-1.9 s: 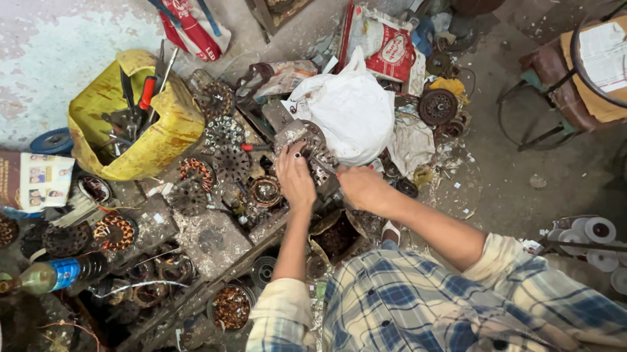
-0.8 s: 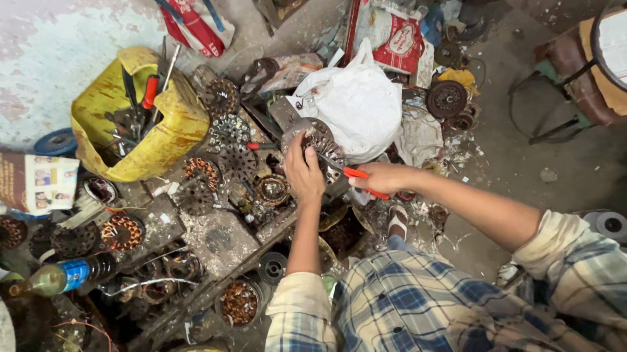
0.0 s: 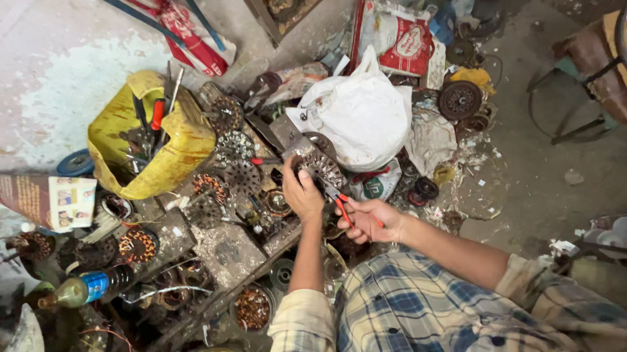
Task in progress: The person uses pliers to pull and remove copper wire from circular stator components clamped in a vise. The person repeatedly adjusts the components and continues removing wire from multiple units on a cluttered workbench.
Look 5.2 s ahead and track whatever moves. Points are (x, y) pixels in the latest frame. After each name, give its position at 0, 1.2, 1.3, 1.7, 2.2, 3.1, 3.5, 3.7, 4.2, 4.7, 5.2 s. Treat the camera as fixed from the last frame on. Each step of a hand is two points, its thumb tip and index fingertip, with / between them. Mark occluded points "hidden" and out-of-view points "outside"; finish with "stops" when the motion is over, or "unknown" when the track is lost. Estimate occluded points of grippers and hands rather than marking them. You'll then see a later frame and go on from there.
red-handled needle-nose pliers: (338, 198) (370, 189) (366, 197) (353, 196) (347, 191) (352, 194) (358, 180) (351, 178) (367, 174) (363, 167) (364, 161)
stripped gray stator with white flecks: (319, 174) (320, 181) (320, 180) (321, 171) (320, 174) (325, 171) (324, 168) (323, 164) stops
left hand: (302, 169)/(291, 155) (301, 175)/(297, 159) (301, 173)/(298, 159) (305, 169)/(295, 159) (308, 167)/(297, 156) (316, 161)/(304, 153) (323, 156)/(307, 148) (322, 152)/(307, 147) (323, 153)/(309, 146) (328, 142)/(311, 137) (338, 142)/(310, 136)
right hand: (349, 199)/(339, 214) (382, 204)/(367, 191) (378, 208)/(365, 196) (374, 220)/(363, 194) (349, 210)/(354, 194) (361, 198)/(348, 195) (357, 197)/(358, 191) (360, 189)/(351, 190) (372, 184)/(366, 178) (373, 178)/(365, 164) (378, 163)/(371, 154)

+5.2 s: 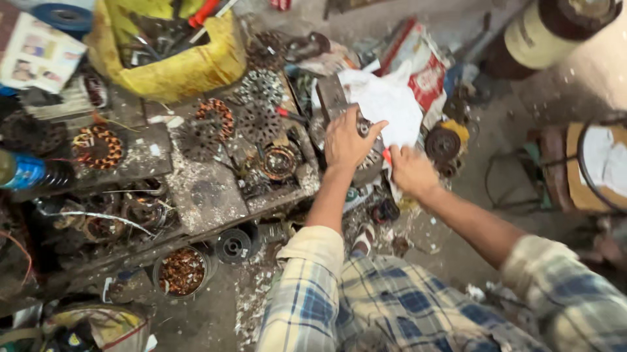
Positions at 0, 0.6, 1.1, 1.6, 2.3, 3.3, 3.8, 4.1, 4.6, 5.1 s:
red-handled needle-nose pliers: (387, 155) (380, 164) (383, 154) (428, 151) (427, 200) hidden hidden hidden hidden (428, 330)
stripped gray stator with white flecks: (359, 141) (355, 141) (356, 137) (351, 134) (349, 140) (262, 187) (181, 176) stops
copper-wound stator with white center: (215, 119) (215, 119) (215, 119) (215, 119) (215, 119) (215, 119) (215, 119) (215, 119) (217, 123) (201, 83)
left hand: (386, 124)/(356, 110) (380, 123)/(356, 113) (381, 121)/(353, 106) (384, 122)/(350, 91) (358, 77)/(354, 65) (253, 175)/(249, 170) (173, 153)/(163, 149) (213, 108)/(203, 99) (225, 116)/(212, 113) (207, 103)/(199, 107)
right hand: (400, 162)/(397, 151) (385, 173)/(380, 164) (397, 167)/(387, 147) (426, 159)/(419, 159) (420, 201)/(412, 198) (420, 242)/(415, 244) unknown

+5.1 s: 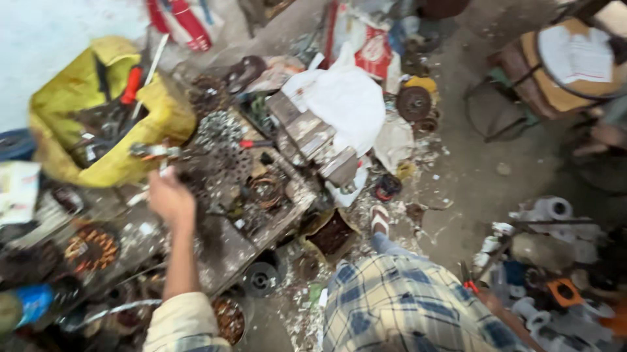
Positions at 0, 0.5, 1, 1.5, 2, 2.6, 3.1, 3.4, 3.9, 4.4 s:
red-handled needle-nose pliers: (468, 284) (439, 238) (451, 227) (380, 178) (377, 163) (379, 151) (389, 144) (385, 163) (372, 169) (369, 173)
copper-wound stator with white center: (155, 152) (294, 144) (315, 155) (317, 153) (319, 156) (326, 140) (325, 136) (331, 151) (323, 155) (315, 163)
left hand: (169, 167)/(164, 173) (292, 164)/(289, 165) (286, 143)/(290, 137) (301, 135)/(297, 129) (302, 136)/(299, 132) (304, 119)/(302, 114) (312, 123)/(308, 111) (309, 137)/(309, 131) (301, 138)/(299, 135) (295, 147)/(291, 145)
right hand: (455, 278)/(451, 285) (430, 235)/(426, 244) (440, 216)/(435, 227) (384, 185)/(379, 178) (392, 168)/(390, 163) (386, 157)/(388, 145) (387, 156)/(398, 148) (388, 166)/(382, 160) (370, 173)/(367, 161) (369, 179)/(364, 167)

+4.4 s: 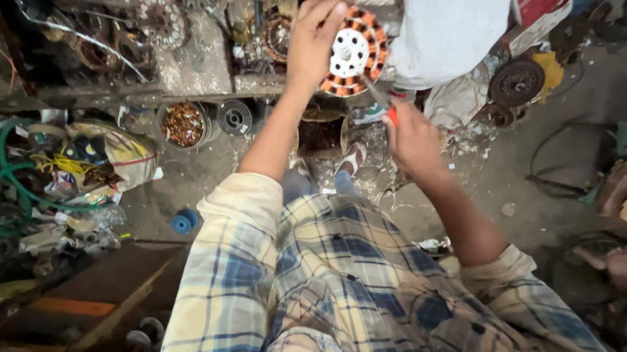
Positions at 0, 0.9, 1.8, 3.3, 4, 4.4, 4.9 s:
red-handled needle-nose pliers: (390, 113) (417, 121) (377, 139) (375, 133) (382, 123) (360, 133) (375, 133)
copper-wound stator with white center: (348, 52) (352, 52) (368, 52) (364, 69) (364, 47) (350, 49) (350, 49)
bunch of copper wire scraps: hidden (421, 75) hidden hidden (401, 68) (306, 54) (291, 29)
left hand: (341, 12)/(341, 4) (340, 8)/(343, 3) outside/(363, 16) (380, 24)/(368, 27) outside (290, 17)/(313, 46) outside/(294, 4)
right hand: (384, 119)/(393, 102) (407, 122)/(399, 123) (370, 145)/(381, 146) (371, 140)/(382, 131) (382, 121)/(371, 124) (348, 133)/(344, 135) (368, 132)/(363, 129)

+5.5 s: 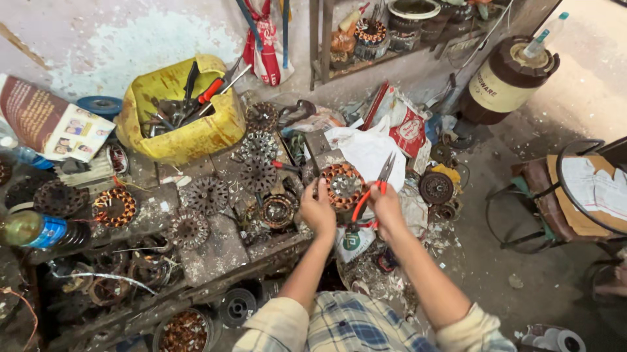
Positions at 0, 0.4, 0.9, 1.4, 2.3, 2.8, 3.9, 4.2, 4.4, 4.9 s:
red-handled needle-nose pliers: (379, 185) (385, 207) (381, 224) (382, 219) (379, 229) (370, 225) (361, 251) (354, 252) (374, 239) (366, 233)
copper-wound stator with white center: (340, 186) (335, 190) stops
bunch of copper wire scraps: hidden hidden hidden hidden hidden hidden (309, 222) (287, 221) (290, 208) hidden
left hand: (320, 177)/(316, 178) (311, 175)/(310, 186) (304, 162)/(305, 173) (328, 169)/(323, 168) (329, 175)/(323, 175) (328, 174)/(323, 176) (293, 205)/(308, 210) (277, 199)/(285, 211) (281, 187)/(285, 193) (332, 171)/(322, 173)
right hand: (375, 187)/(369, 185) (379, 207)/(374, 206) (380, 230)/(388, 229) (391, 223)/(395, 221) (386, 239)/(383, 228) (368, 228)/(374, 223) (358, 257)/(356, 254) (357, 261)/(357, 253) (372, 244)/(379, 245) (372, 245)/(379, 242)

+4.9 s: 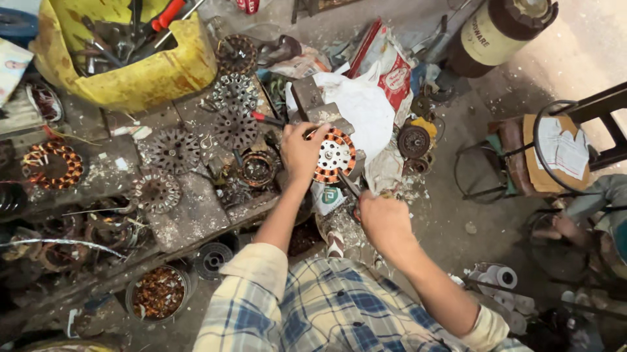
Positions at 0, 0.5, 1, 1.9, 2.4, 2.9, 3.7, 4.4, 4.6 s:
red-handled needle-nose pliers: (360, 197) (359, 202) (354, 198) (348, 199) (361, 195) (321, 216) (287, 191) (338, 230) (348, 243)
left hand: (324, 126)/(312, 128) (324, 130)/(315, 131) (321, 128)/(313, 131) (322, 125)/(313, 128) (314, 120)/(304, 123) (251, 184)/(269, 183) outside (169, 271)/(176, 269) (195, 228)/(196, 222)
right hand: (365, 209)/(372, 206) (364, 213)/(368, 212) (353, 206)/(361, 205) (348, 197)/(342, 204) (364, 193)/(355, 199) (322, 224)/(325, 224) (298, 199)/(292, 196) (345, 233)/(341, 226) (350, 250)/(352, 238)

